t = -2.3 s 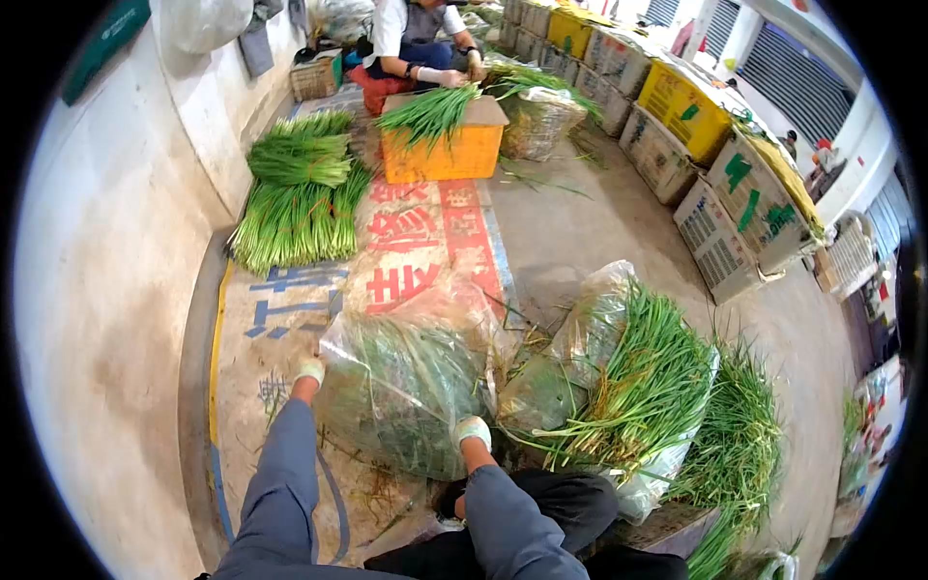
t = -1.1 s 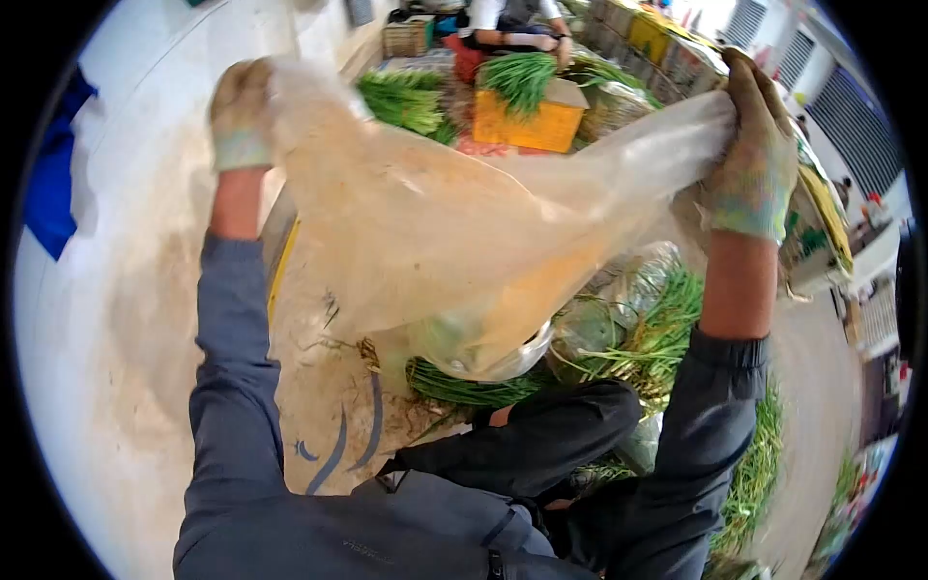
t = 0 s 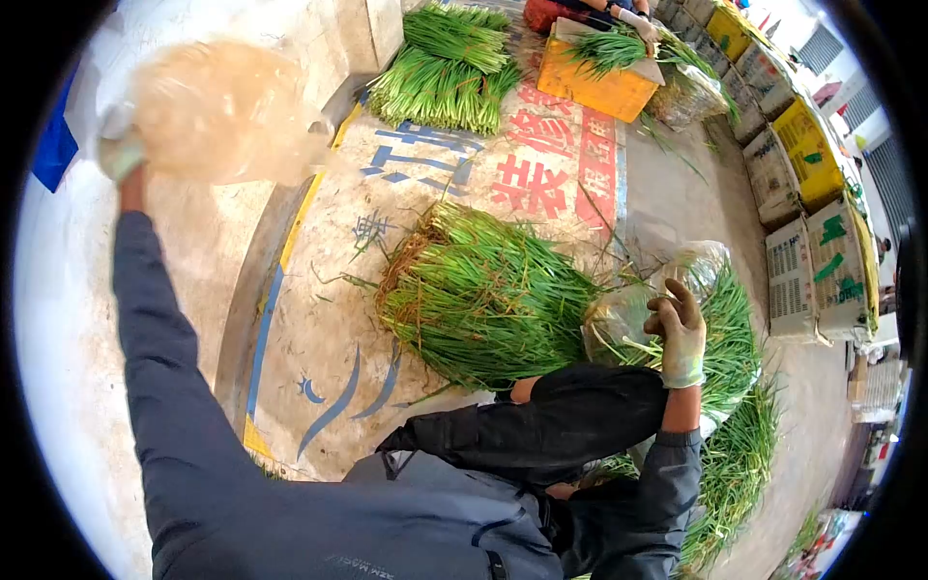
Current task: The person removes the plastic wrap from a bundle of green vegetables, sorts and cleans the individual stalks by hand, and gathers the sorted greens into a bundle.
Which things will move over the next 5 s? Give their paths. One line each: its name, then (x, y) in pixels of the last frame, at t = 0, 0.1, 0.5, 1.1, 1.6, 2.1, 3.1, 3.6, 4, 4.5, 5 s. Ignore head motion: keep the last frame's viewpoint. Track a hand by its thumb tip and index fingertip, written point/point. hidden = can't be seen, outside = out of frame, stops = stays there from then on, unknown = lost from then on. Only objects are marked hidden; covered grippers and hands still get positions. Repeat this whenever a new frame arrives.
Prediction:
clear plastic wrap: (225, 113) (264, 131) (357, 173) stops
large bundle of green stalks with roots: (486, 297) (486, 297) (526, 289) (549, 266) (575, 231) (540, 241) (561, 236) (748, 249) (736, 357) (707, 363) (717, 353)
left hand: (152, 130)/(146, 118) (199, 172)/(185, 156) (464, 325)/(471, 278) (529, 330)/(544, 297) (568, 225)/(554, 198) (468, 188)/(452, 187) (502, 231)/(492, 242) (704, 199)/(699, 216) (726, 310)/(715, 325) (714, 335)/(694, 309) (722, 367)/(709, 326)
right hand: (664, 303)/(668, 283) (663, 307)/(666, 286) (635, 378)/(637, 359) (574, 423)/(577, 420) (572, 361)/(574, 362) (548, 306)/(557, 321) (551, 298)/(562, 278) (752, 313)/(748, 304) (758, 394)/(739, 405) (739, 417)/(726, 418) (737, 414)/(725, 410)

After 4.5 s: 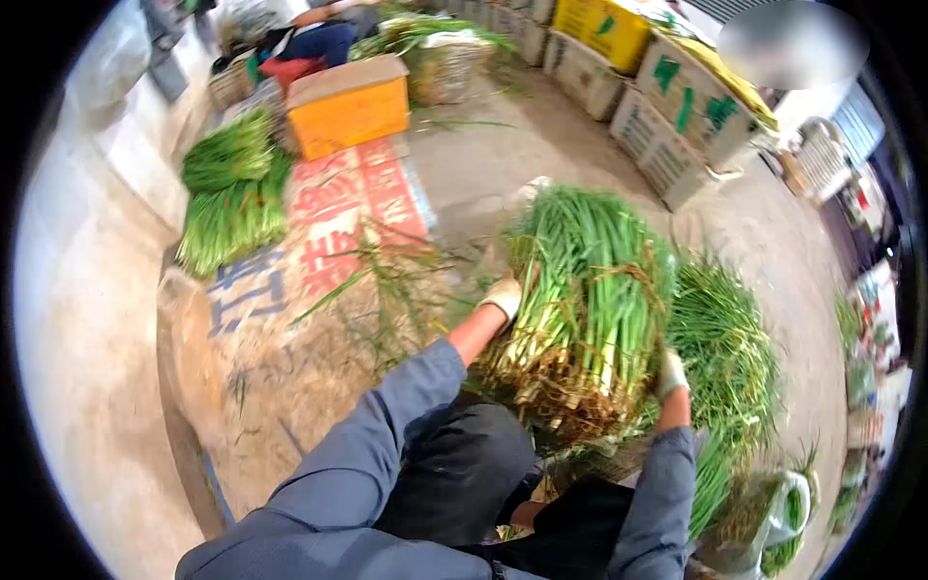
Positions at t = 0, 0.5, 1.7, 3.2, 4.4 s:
large bundle of green stalks with roots: (583, 312) (595, 293) (589, 305) stops
left hand: (550, 291)/(518, 276) (584, 317)/(546, 282) (335, 295)/(331, 289) (416, 244)/(408, 228) (459, 461)/(458, 446)
right hand: (663, 337)/(653, 344) (658, 336)/(647, 336) (695, 364)/(713, 351) (456, 465)/(454, 450) outside

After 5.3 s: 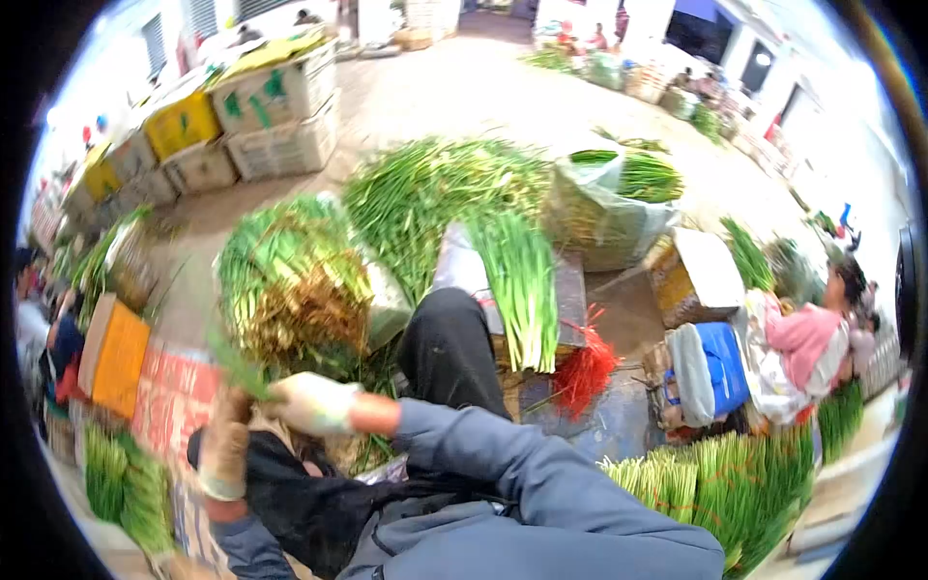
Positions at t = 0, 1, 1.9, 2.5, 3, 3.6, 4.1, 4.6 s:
small bunch of green stalks: (246, 374) (233, 370) (223, 369) (213, 314) (222, 287) (239, 324) (227, 327) (249, 364)
left hand: (225, 413)/(237, 386) (211, 349)/(232, 346) (225, 367)/(233, 361) (220, 325)/(225, 328) (241, 291)/(236, 304) (248, 350)/(251, 352) (228, 375)/(234, 375) (265, 384)/(275, 387)
right hand: (272, 410)/(270, 404) (272, 386)/(272, 376) (289, 400)/(293, 398) (233, 310)/(238, 300) (263, 303)/(262, 292) (256, 347)/(260, 351) (331, 415)/(332, 412) (279, 398)/(286, 399)

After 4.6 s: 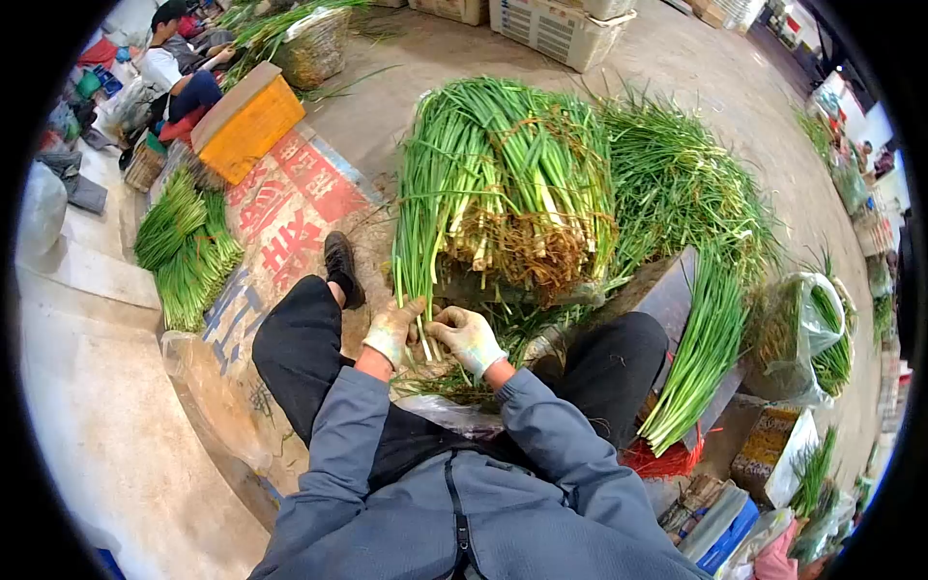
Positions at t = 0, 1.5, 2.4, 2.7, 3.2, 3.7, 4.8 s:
small bunch of green stalks: (415, 261) (304, 270) (391, 233) (389, 259) (256, 262) (308, 270) (230, 292)
left hand: (420, 297)/(428, 302) (278, 302)/(302, 286) (420, 263)/(418, 259) (411, 304)/(411, 298) (282, 273)/(283, 271) (340, 279)/(344, 285) (274, 300)/(267, 298)
right hand: (429, 327)/(434, 327) (423, 320)/(424, 324) (420, 307)/(431, 314) (427, 291)/(430, 285) (430, 363)/(432, 353) (383, 266)/(387, 261) (374, 335)/(382, 330)

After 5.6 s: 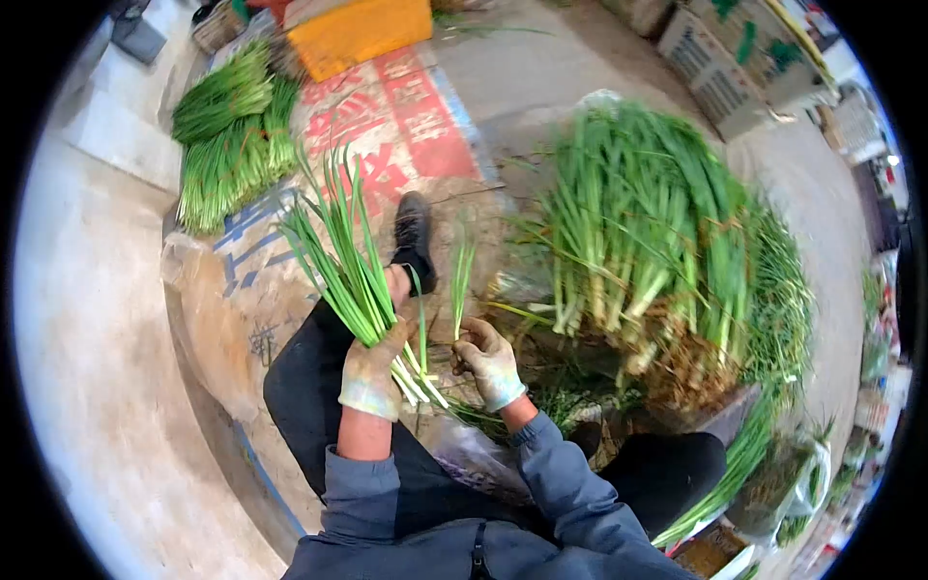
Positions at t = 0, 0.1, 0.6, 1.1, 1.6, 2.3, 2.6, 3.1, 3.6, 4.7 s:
small bunch of green stalks: (352, 283) (373, 280) (501, 363) (576, 269) (721, 273) (676, 286) (678, 278) (665, 267) (669, 290) (671, 307)
single thin green stalk: (461, 283) (482, 297) hidden hidden hidden hidden hidden hidden hidden hidden
left hand: (402, 324)/(394, 312) (424, 331)/(415, 306) (489, 375)/(499, 360) (604, 317)/(604, 308) (719, 359)/(709, 346) (670, 344)/(660, 346) (662, 346)/(658, 344) (663, 317)/(653, 325) (663, 368)/(652, 349) (656, 396)/(657, 367)
right hand: (460, 342)/(462, 321) (474, 362)/(474, 334) (511, 475)/(519, 442) (752, 388)/(758, 384) (724, 393)/(719, 386) (666, 461)/(693, 424) (608, 442)/(641, 393) (555, 469)/(555, 458) (648, 387)/(650, 380) (645, 401)/(642, 394)

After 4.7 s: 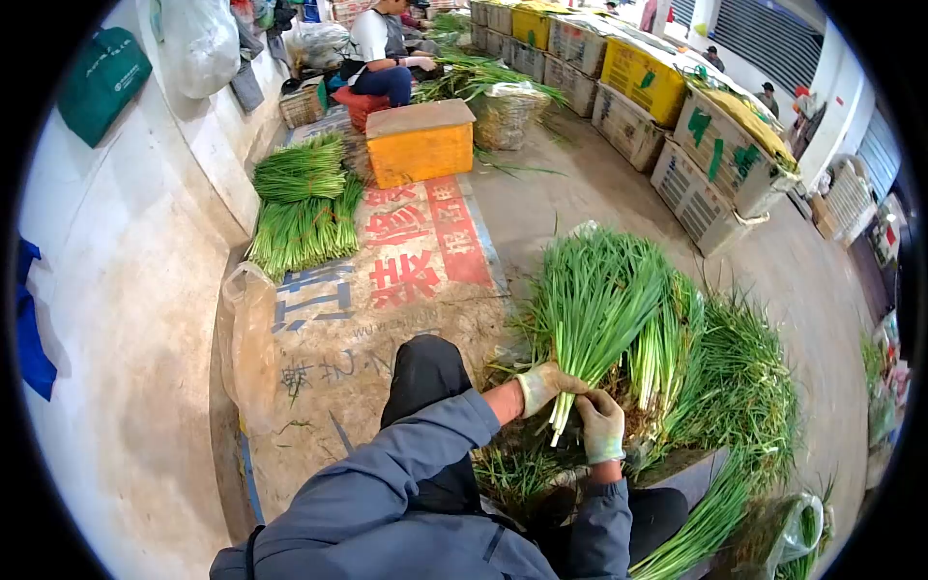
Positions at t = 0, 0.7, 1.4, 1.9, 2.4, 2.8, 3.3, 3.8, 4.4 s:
small bunch of green stalks: (592, 333) (605, 349) (593, 337) (586, 319) (604, 336) (604, 344) (607, 339) (600, 349) (589, 337)
left hand: (585, 388)/(589, 378) (590, 400)/(594, 395) (602, 398)/(591, 397) (591, 357)/(600, 362) (600, 379)/(606, 380) (596, 414)/(600, 400) (596, 426)/(599, 405) (584, 414)/(590, 406) (573, 411)/(581, 395)
right hand: (581, 398)/(580, 396) (596, 417)/(594, 410) (606, 416)/(602, 418) (571, 445)/(568, 445) (587, 420)/(595, 416) (594, 420)/(597, 420) (587, 418)/(582, 420) (596, 416)/(593, 422) (716, 435)/(698, 428)

